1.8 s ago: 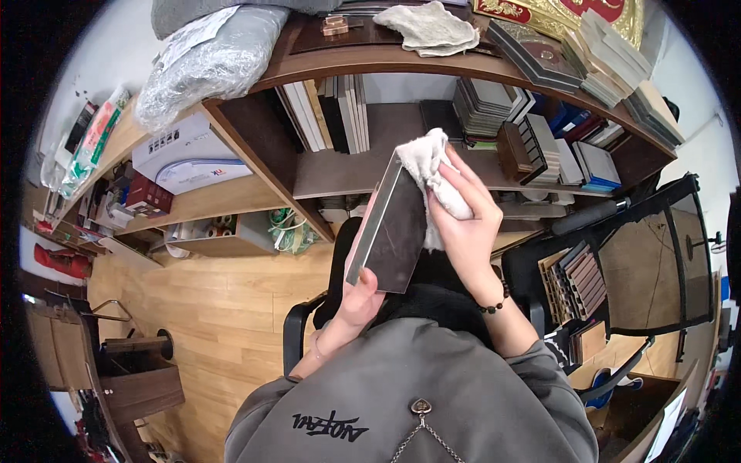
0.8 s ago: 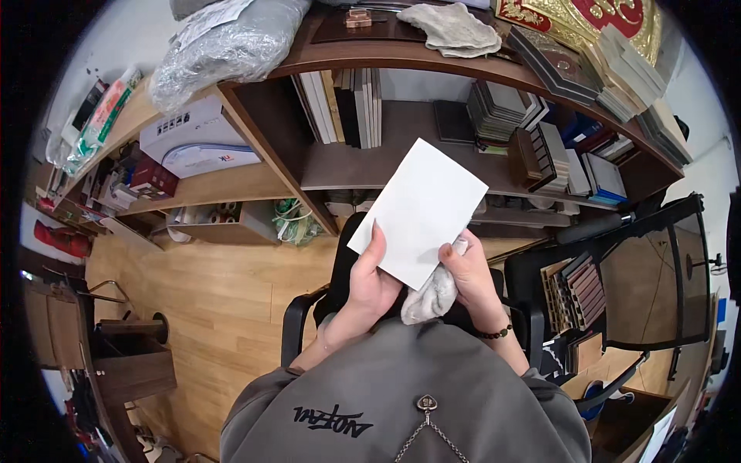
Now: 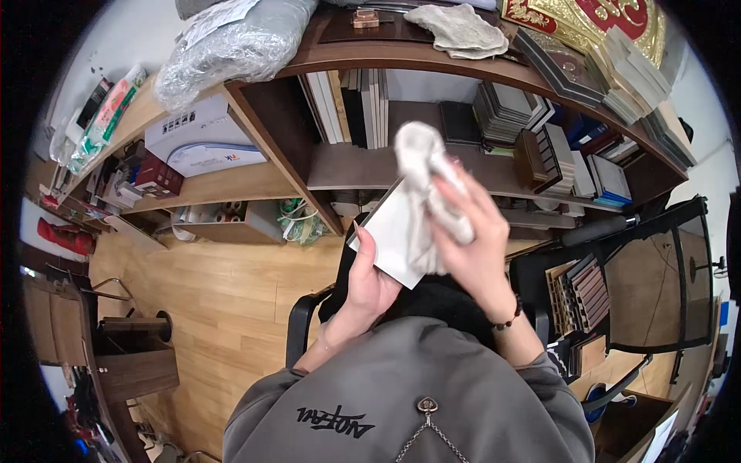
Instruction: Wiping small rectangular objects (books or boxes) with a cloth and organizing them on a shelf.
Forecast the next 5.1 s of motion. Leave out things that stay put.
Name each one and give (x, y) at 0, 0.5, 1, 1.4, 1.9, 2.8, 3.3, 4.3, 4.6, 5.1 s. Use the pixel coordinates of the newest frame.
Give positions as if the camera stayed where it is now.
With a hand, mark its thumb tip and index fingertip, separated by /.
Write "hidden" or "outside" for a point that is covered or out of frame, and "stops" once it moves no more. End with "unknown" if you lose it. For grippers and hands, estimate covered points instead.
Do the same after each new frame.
white wiping cloth: (426, 191) (455, 196) (513, 205) (429, 231) (430, 273) (430, 240) (499, 186) (454, 228) (472, 217) (486, 204)
dark grey sample tile with white back: (396, 229) (408, 217) (372, 209) (404, 260) (393, 270) (408, 275) (409, 251) (428, 200) (440, 212) (438, 225)
left hand: (358, 225)/(399, 202) (364, 226)/(397, 204) (344, 214)/(366, 198) (385, 229)/(420, 213) (387, 248)/(403, 242) (364, 226)/(406, 232) (366, 229)/(389, 223) (395, 242)/(405, 216) (416, 249)/(418, 222) (420, 252)/(417, 229)
right hand: (435, 219)/(438, 182) (458, 218)/(452, 183) (553, 178)/(519, 161) (455, 165)/(480, 132) (431, 282)/(429, 232) (451, 215)/(446, 201) (515, 190)/(508, 181) (435, 242)/(442, 205) (463, 215)/(465, 195) (481, 203)/(481, 183)

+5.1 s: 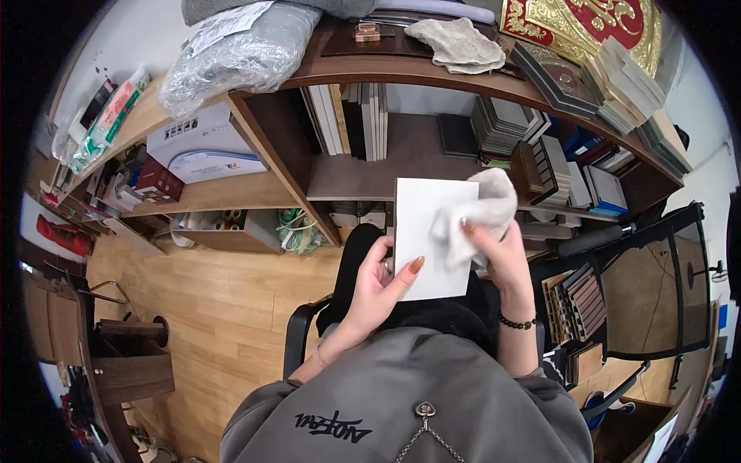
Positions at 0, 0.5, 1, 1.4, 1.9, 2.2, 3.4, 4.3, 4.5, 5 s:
white wiping cloth: (480, 216) (549, 197) (471, 227) (506, 176) (458, 207) (432, 238) (442, 218) (416, 276) (454, 275) (422, 239)
dark grey sample tile with white back: (434, 237) (435, 243) (437, 279) (446, 268) (429, 254) (402, 238) (375, 220) (353, 211) (353, 216) (365, 226)
left hand: (416, 264)/(413, 241) (414, 279)/(405, 255) (422, 298)/(417, 272) (422, 299)/(424, 266) (414, 287)/(409, 232) (401, 283)/(392, 228) (352, 231)/(368, 214) (368, 236)/(350, 210) (361, 235)/(345, 212) (369, 243)/(374, 219)
right hand: (476, 215)/(476, 196) (552, 206)/(552, 176) (455, 242)/(453, 195) (492, 185)/(510, 160) (458, 230)/(463, 181) (438, 270)/(428, 232) (437, 265)/(431, 234) (456, 290)/(454, 262) (479, 292)/(488, 233) (452, 221)/(487, 166)

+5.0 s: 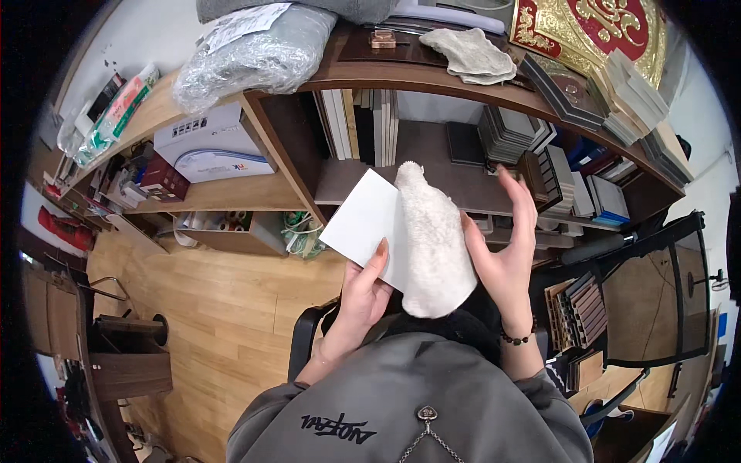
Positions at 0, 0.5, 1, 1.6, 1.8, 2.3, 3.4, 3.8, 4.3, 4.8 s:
white wiping cloth: (434, 243) (435, 240) (452, 248) (449, 230) (427, 245) (454, 221) (448, 265) (458, 271) (451, 274) (446, 276)
dark grey sample tile with white back: (376, 229) (377, 226) (400, 232) (413, 199) (379, 231) (388, 238) (395, 242) (412, 253) (414, 251) (430, 233)
left hand: (380, 246)/(385, 222) (381, 241)/(384, 220) (403, 253)/(400, 230) (395, 243)/(377, 212) (375, 248)/(398, 223) (327, 236)/(379, 199) (376, 227)/(403, 214) (391, 246)/(412, 223) (395, 251)/(400, 231) (410, 249)/(410, 237)
right hand: (463, 226)/(498, 173) (445, 267)/(459, 189) (439, 261)/(444, 212) (440, 249)/(447, 218) (416, 269)/(408, 240) (448, 251)/(456, 213) (464, 324)/(452, 243) (444, 286)/(454, 236) (438, 271)/(440, 235) (440, 265)/(440, 236)

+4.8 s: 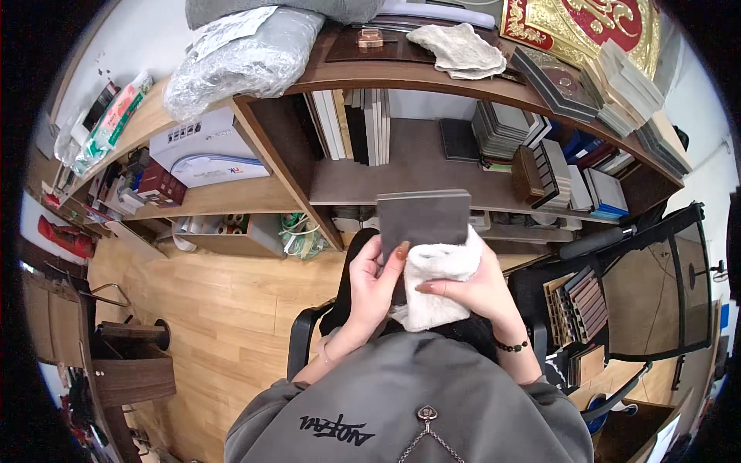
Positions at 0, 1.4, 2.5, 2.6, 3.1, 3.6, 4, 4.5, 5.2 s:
white wiping cloth: (440, 275) (481, 258) (481, 262) (478, 262) (477, 262) (475, 263) (489, 253) (586, 241) (518, 279)
dark grey sample tile with white back: (423, 231) (453, 147) (464, 149) (466, 150) (465, 149) (460, 135) stops
dark grey marble-veined sample tile: (557, 79) (557, 79) (557, 79) (557, 79) (557, 79) (557, 79) (568, 86) (558, 200) (541, 246)
left hand: (404, 248)/(403, 236) (440, 146)/(439, 151) (453, 162)/(449, 137) (454, 159)/(454, 136) (455, 162)/(460, 152) (555, 190)/(558, 175) (562, 114)/(570, 93) (533, 238)/(547, 234) (451, 446)/(500, 379)
right hand: (433, 264)/(433, 235) (495, 249)/(491, 248) (493, 253)/(490, 252) (492, 253)/(488, 253) (491, 253)/(488, 254) (489, 252)/(486, 255) (504, 244)/(495, 239) (595, 257)/(571, 224) (559, 289)/(550, 259)

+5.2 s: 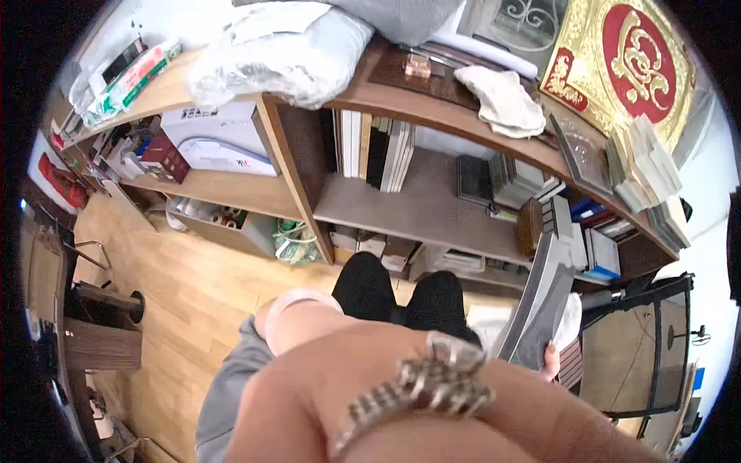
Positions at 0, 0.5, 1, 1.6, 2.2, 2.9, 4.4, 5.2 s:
white wiping cloth: (509, 330) (511, 330) (533, 309) (535, 290) (527, 243) (466, 305) (430, 294) (471, 243)
dark grey marble-veined sample tile: (537, 303) (529, 300) (486, 277) (428, 258) (425, 272) (422, 262) (401, 274) (418, 301)
left hand: outside/(521, 462) outside outside/(351, 442) (401, 251)/(435, 250) (383, 245)/(422, 255) (428, 300)/(433, 286) (421, 316)/(430, 294) (415, 310)/(423, 305)
right hand: (547, 347)/(542, 316) (543, 344)/(533, 318) (496, 343)/(516, 293) (492, 320)/(534, 277) (542, 234)/(545, 218) (474, 329)/(479, 290) (441, 318)/(448, 248) (467, 260)/(470, 227)

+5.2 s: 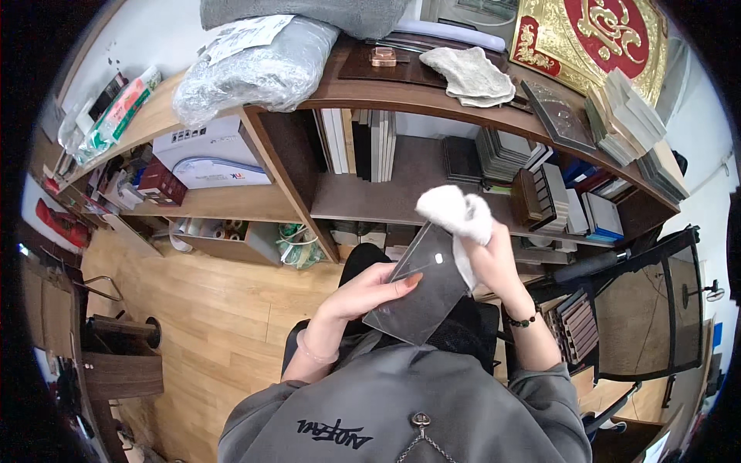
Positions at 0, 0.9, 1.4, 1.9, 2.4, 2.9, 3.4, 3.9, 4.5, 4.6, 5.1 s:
white wiping cloth: (459, 220) (438, 249) (432, 270) (421, 250) (491, 249) (488, 264) (485, 221) (402, 241) (448, 246) (464, 232) (436, 258)
dark grey marble-veined sample tile: (419, 286) (422, 243) (410, 252) (407, 262) (416, 226) (423, 279) (414, 255) (403, 247) (372, 247) (366, 244) (406, 249)
left hand: (413, 291)/(421, 287) (391, 248)/(421, 248) (398, 264)/(397, 239) (403, 286)/(409, 262) (373, 239)/(365, 215) (369, 277)/(395, 261) (385, 245)/(402, 237) (368, 236)/(396, 232) (334, 227)/(366, 229) (325, 227)/(352, 224) (378, 252)/(392, 249)
right hand: (457, 236)/(456, 205) (435, 246)/(451, 216) (438, 248)/(438, 240) (424, 269)/(429, 239) (467, 252)/(468, 234) (467, 261)/(464, 253) (459, 258)/(469, 215) (421, 293)/(404, 261) (491, 239)/(462, 231) (508, 234)/(476, 224) (422, 267)/(441, 221)

